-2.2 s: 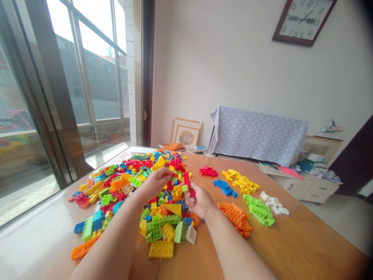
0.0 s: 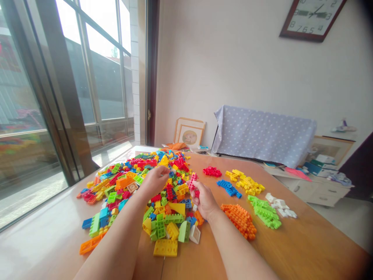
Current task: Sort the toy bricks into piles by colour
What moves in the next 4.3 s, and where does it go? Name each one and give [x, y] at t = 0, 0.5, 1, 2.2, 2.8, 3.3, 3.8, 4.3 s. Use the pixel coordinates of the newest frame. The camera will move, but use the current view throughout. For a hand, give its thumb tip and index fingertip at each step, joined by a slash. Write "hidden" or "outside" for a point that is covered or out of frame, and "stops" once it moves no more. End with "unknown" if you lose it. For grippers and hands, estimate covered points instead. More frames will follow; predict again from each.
handful of small red bricks: [194, 191] [192, 181] [190, 184] [185, 190] hidden hidden hidden [193, 191]
light blue square brick: hidden hidden hidden hidden [179, 183] [184, 180] [184, 183] [178, 193]
left hand: [168, 175]/[170, 175] [157, 170]/[158, 168] [155, 175]/[156, 175] [165, 172]/[162, 174] [179, 177]/[179, 179] [180, 178]/[179, 179] [181, 177]/[181, 178] [170, 173]/[169, 173]
right hand: [195, 181]/[189, 185] [190, 185]/[190, 190] [188, 188]/[188, 191] [183, 193]/[185, 188] [181, 190]/[184, 180] [185, 187]/[185, 181] [185, 188]/[186, 182] [197, 180]/[192, 182]

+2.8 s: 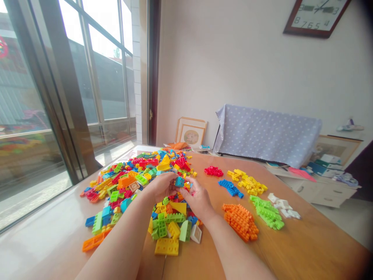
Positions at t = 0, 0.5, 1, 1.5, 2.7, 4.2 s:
handful of small red bricks: hidden hidden hidden [194, 190] [207, 164] [211, 170]
light blue square brick: [180, 182] [185, 179] [185, 182] [180, 193] stops
left hand: [180, 176]/[180, 178] [181, 177]/[180, 178] [182, 176]/[182, 177] [171, 172]/[170, 173] [169, 172]/[166, 174] [161, 170]/[160, 173]
right hand: [182, 190]/[185, 180] [186, 186]/[186, 181] [186, 187]/[188, 182] [198, 180]/[193, 181] [206, 161]/[207, 164] [207, 168]/[209, 168]

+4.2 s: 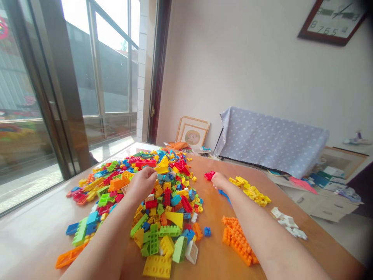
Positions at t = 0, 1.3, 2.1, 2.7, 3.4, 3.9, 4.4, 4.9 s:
red brick: hidden hidden [188, 199] [193, 192] hidden hidden hidden hidden
left hand: [158, 174]/[157, 177] [162, 177]/[159, 178] [163, 180]/[165, 177] [174, 196]/[177, 191] [175, 196]/[174, 192] [171, 195]/[173, 192] [173, 196]/[171, 198] [158, 194]/[156, 194]
right hand: [208, 174]/[210, 174] [187, 197]/[184, 197] [191, 198]/[187, 195] [192, 198]/[192, 195] [189, 199]/[186, 191] [186, 207]/[184, 202] [181, 206]/[183, 213] [188, 193]/[185, 193]

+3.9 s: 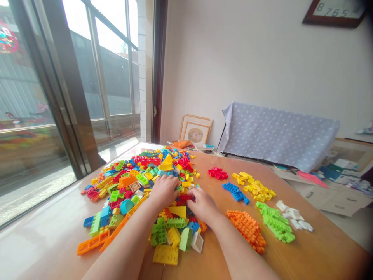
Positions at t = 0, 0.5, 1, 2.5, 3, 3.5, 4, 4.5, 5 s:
small dark blue brick: hidden hidden hidden hidden hidden [168, 192] [176, 180] [210, 168] [236, 183]
left hand: [176, 191]/[178, 188] [178, 191]/[176, 193] [163, 190]/[162, 189] [161, 192]/[164, 193] [155, 185]/[160, 185] [161, 181]/[165, 180] [168, 184]/[171, 182] [175, 181]/[173, 181] [181, 183]/[178, 184]
right hand: [190, 201]/[188, 197] [185, 201]/[188, 207] [192, 188]/[189, 188] [173, 196]/[170, 197] [178, 195]/[174, 193] [171, 193]/[169, 193] [178, 179]/[178, 182] [212, 166]/[212, 168] [238, 181]/[236, 182]

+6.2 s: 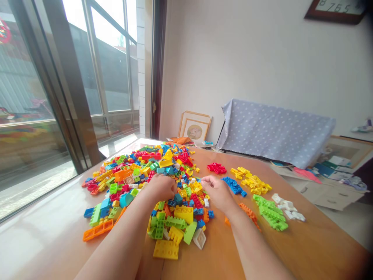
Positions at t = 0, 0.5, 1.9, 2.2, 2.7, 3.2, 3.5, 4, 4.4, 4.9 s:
small blue brick: hidden hidden [197, 182] [197, 183] [226, 178] [237, 185] [231, 180] hidden hidden hidden
left hand: [172, 195]/[172, 196] [176, 188]/[175, 188] [198, 183]/[196, 174] [199, 181]/[196, 176] [192, 171]/[188, 171] [185, 167]/[181, 168] [181, 169]/[178, 170] [170, 179]/[170, 179] [164, 183]/[167, 182] [167, 186]/[167, 186]
right hand: [203, 183]/[201, 183] [200, 189]/[196, 191] [198, 188]/[197, 180] [198, 188]/[198, 182] [227, 177]/[226, 176] [239, 186]/[239, 185] [231, 179]/[231, 177] [200, 193]/[199, 189] [201, 194]/[198, 192] [202, 195]/[199, 194]

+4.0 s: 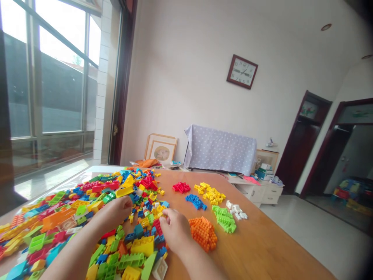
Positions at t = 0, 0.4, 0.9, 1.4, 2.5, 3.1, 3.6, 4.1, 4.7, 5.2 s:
small yellow brick: hidden hidden hidden hidden [154, 207] [166, 211] [200, 196] hidden hidden hidden
left hand: [129, 211]/[129, 212] [122, 217]/[125, 215] [125, 220]/[125, 221] [127, 220]/[127, 220] [151, 211]/[151, 206] [161, 215]/[163, 206] [148, 206]/[147, 207] [148, 206]/[146, 208] stops
right hand: [163, 219]/[162, 215] [163, 220]/[161, 218] [165, 220]/[162, 220] [166, 220]/[163, 220] [165, 218]/[160, 217] [169, 209]/[168, 212] [201, 196]/[200, 200] [204, 209]/[204, 210] unknown

